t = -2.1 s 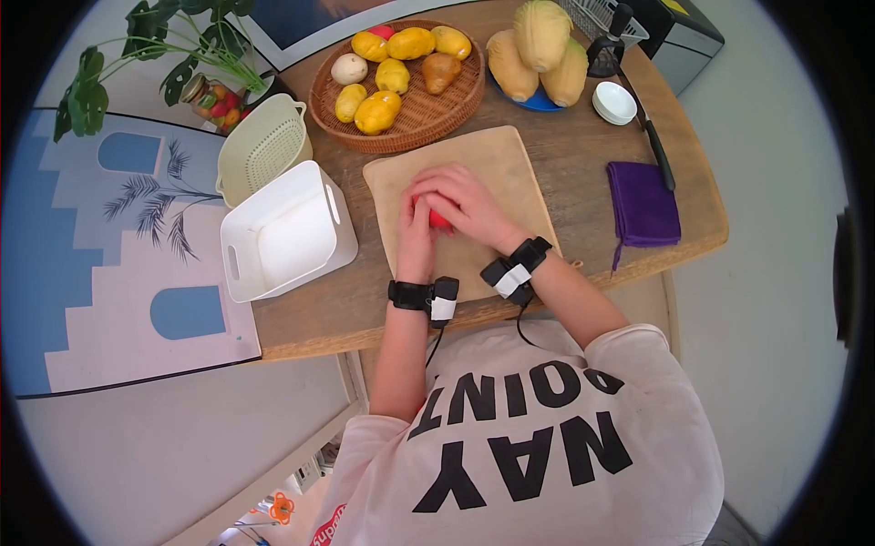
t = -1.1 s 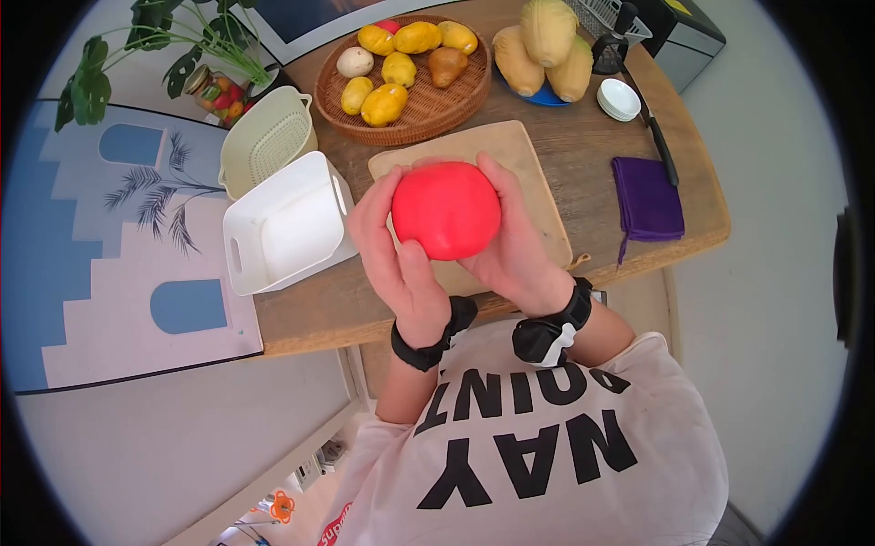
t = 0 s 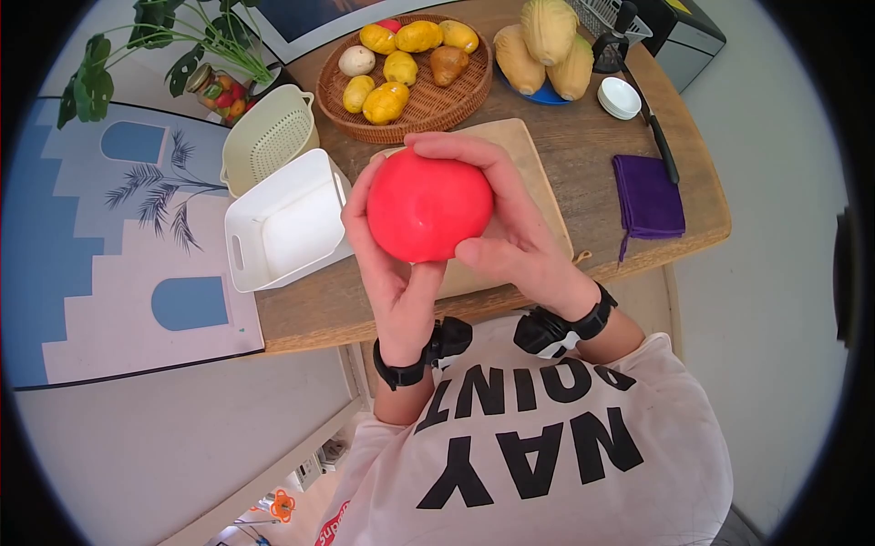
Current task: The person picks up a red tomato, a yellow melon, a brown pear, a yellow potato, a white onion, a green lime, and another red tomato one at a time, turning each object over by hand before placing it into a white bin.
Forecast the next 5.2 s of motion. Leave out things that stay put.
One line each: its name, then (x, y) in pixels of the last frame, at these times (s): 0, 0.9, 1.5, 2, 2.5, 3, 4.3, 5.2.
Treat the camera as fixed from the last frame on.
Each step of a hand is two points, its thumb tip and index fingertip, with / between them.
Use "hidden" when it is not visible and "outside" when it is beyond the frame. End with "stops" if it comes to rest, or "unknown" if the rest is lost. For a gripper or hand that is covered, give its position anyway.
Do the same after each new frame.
red tomato: (429, 205) (431, 214) (430, 241) (410, 229) (387, 241) (430, 233) (447, 210) (436, 197)
left hand: (447, 246)/(368, 164) (458, 248)/(407, 177) (397, 269)/(401, 196) (461, 256)/(368, 189) (403, 268)/(330, 202) (427, 249)/(401, 185) (462, 255)/(380, 183) (445, 235)/(388, 162)
right hand: (458, 252)/(427, 147) (424, 246)/(427, 153) (444, 219)/(415, 189) (502, 169)/(413, 161) (542, 118)/(448, 110) (435, 248)/(410, 218) (498, 157)/(422, 174) (470, 169)/(430, 164)

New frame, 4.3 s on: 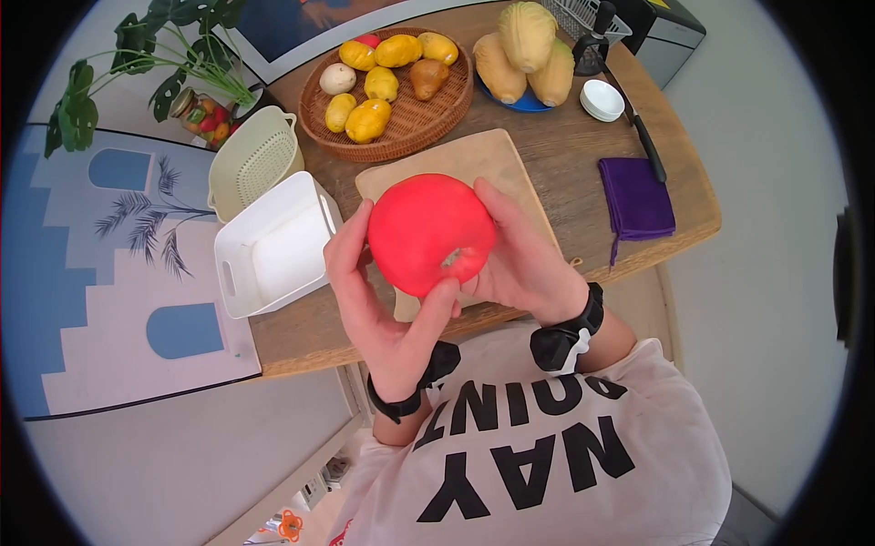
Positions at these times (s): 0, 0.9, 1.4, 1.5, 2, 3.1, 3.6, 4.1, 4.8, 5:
red tomato: (431, 235) (420, 220) (417, 220) (417, 220) (407, 231) (298, 238) stops
yellow melon: (368, 120) (368, 120) (368, 120) (368, 120) (368, 120) (365, 122) (335, 94) (394, 198) (395, 216) (376, 220)
left hand: (449, 278)/(362, 211) (432, 257)/(371, 187) (419, 245)/(368, 188) (414, 250)/(368, 187) (408, 236)/(381, 189) (275, 259)/(247, 252) (311, 242)/(274, 220) (379, 223)/(365, 157) (412, 232)/(381, 177) (409, 234)/(364, 186)
right hand: (480, 177)/(404, 198) (452, 191)/(412, 186) (443, 196)/(415, 188) (442, 198)/(415, 189) (412, 272)/(387, 222) (376, 129)/(352, 117) (323, 115)/(336, 73) (402, 241)/(383, 160) (411, 245)/(381, 184) (413, 249)/(391, 187)

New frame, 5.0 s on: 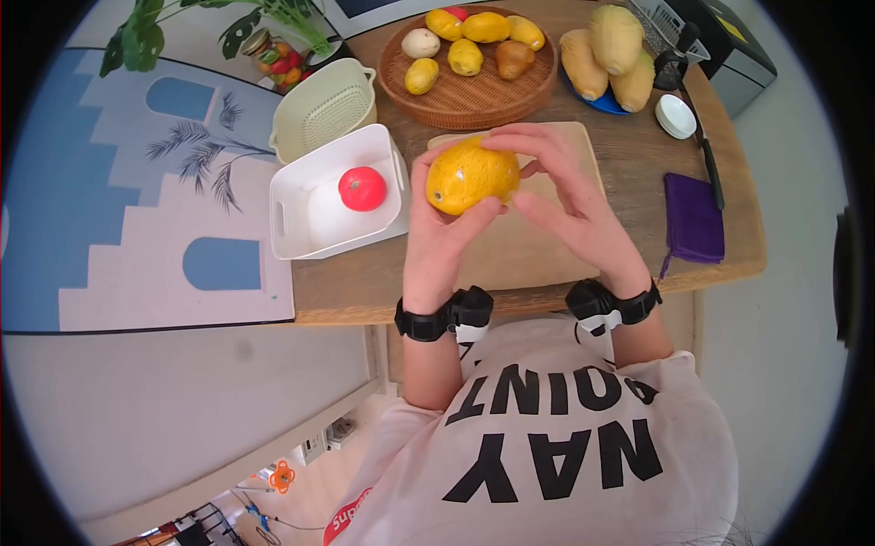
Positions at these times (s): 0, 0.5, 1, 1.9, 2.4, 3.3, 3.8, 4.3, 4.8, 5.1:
yellow melon: (472, 176) (458, 180) (457, 186) (466, 175) (458, 187) (443, 181) (458, 184) (451, 195) (455, 194) (468, 196)
left hand: (497, 198)/(456, 144) (460, 180)/(463, 154) (420, 173)/(464, 161) (447, 177)/(444, 138) (446, 193)/(459, 145) (458, 209)/(435, 150) (490, 215)/(439, 152) (487, 213)/(425, 158) (469, 212)/(438, 160) (482, 219)/(458, 162)
right hand: (501, 212)/(490, 148) (500, 195)/(489, 150) (504, 215)/(484, 146) (487, 220)/(475, 151) (501, 216)/(485, 158) (484, 221)/(478, 148) (499, 219)/(471, 155) (523, 212)/(500, 149) (527, 202)/(503, 158) (522, 204)/(505, 168)

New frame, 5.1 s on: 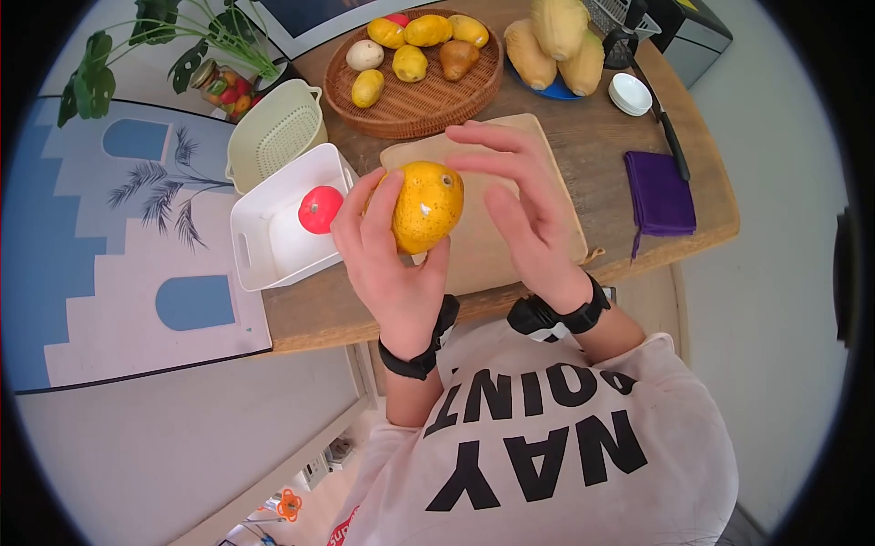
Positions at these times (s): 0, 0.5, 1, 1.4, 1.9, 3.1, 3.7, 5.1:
yellow melon: (418, 206) (409, 207) (419, 215) (421, 223) (398, 207) (414, 214) (424, 212) (276, 108)
left hand: (434, 228)/(398, 176) (413, 219)/(359, 175) (347, 209)/(405, 173) (361, 212)/(400, 183) (347, 207)/(370, 174) (398, 228)/(382, 168) (446, 237)/(383, 168) (237, 118)/(274, 80)
right hand: (467, 210)/(444, 175) (437, 251)/(412, 170) (448, 245)/(429, 170) (430, 250)/(409, 161) (436, 240)/(409, 163) (451, 224)/(443, 134) (450, 230)/(420, 175) (421, 284)/(401, 258)

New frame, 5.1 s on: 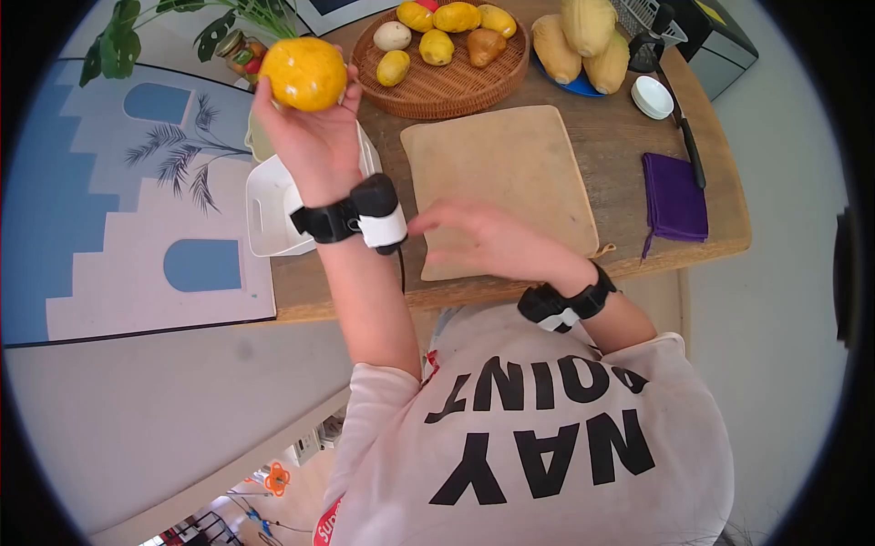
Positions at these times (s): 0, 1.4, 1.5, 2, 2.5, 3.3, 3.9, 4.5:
yellow melon: (304, 74) (238, 248) (359, 142) (491, 113) (485, 124) (481, 132) (482, 151) (483, 146)
left hand: (264, 79)/(303, 48) (195, 312)/(198, 198) (298, 169)/(317, 120) (426, 113)/(462, 73) (466, 130)/(448, 87) (451, 135)/(446, 95) (419, 154)/(476, 122) (419, 134)/(471, 115)
right hand: (432, 257)/(414, 229) (454, 308)/(470, 296) (488, 205)/(478, 194) (535, 144)/(528, 54) (527, 154)/(504, 64) (498, 197)/(483, 92) (497, 197)/(470, 107) (510, 187)/(490, 90)

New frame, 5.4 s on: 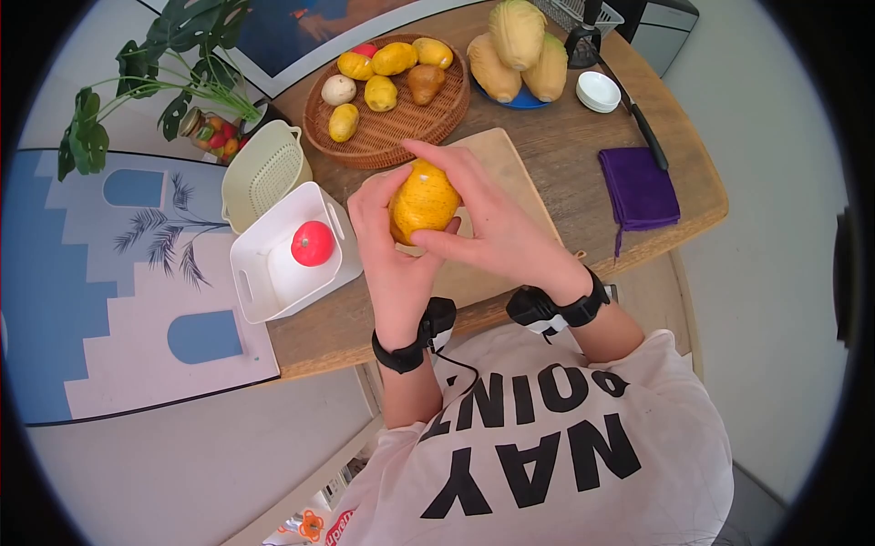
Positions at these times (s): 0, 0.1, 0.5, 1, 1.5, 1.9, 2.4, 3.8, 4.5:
yellow melon: (424, 202) (426, 202) (421, 206) (410, 187) (397, 219) (386, 218) (366, 214) (391, 227) (393, 209)
left hand: (451, 224)/(407, 170) (441, 228)/(408, 173) (446, 242)/(405, 177) (428, 222)/(352, 165) (403, 236)/(366, 176) (345, 230)/(379, 182) (317, 225)/(361, 182) (339, 212)/(371, 181) (388, 217)/(353, 181)
right hand: (428, 226)/(409, 153) (438, 204)/(417, 153) (451, 187)/(425, 164) (453, 175)/(438, 158) (441, 202)/(438, 184) (428, 235)/(396, 201) (424, 243)/(401, 224) (420, 230)/(388, 184) (424, 202)/(419, 180)

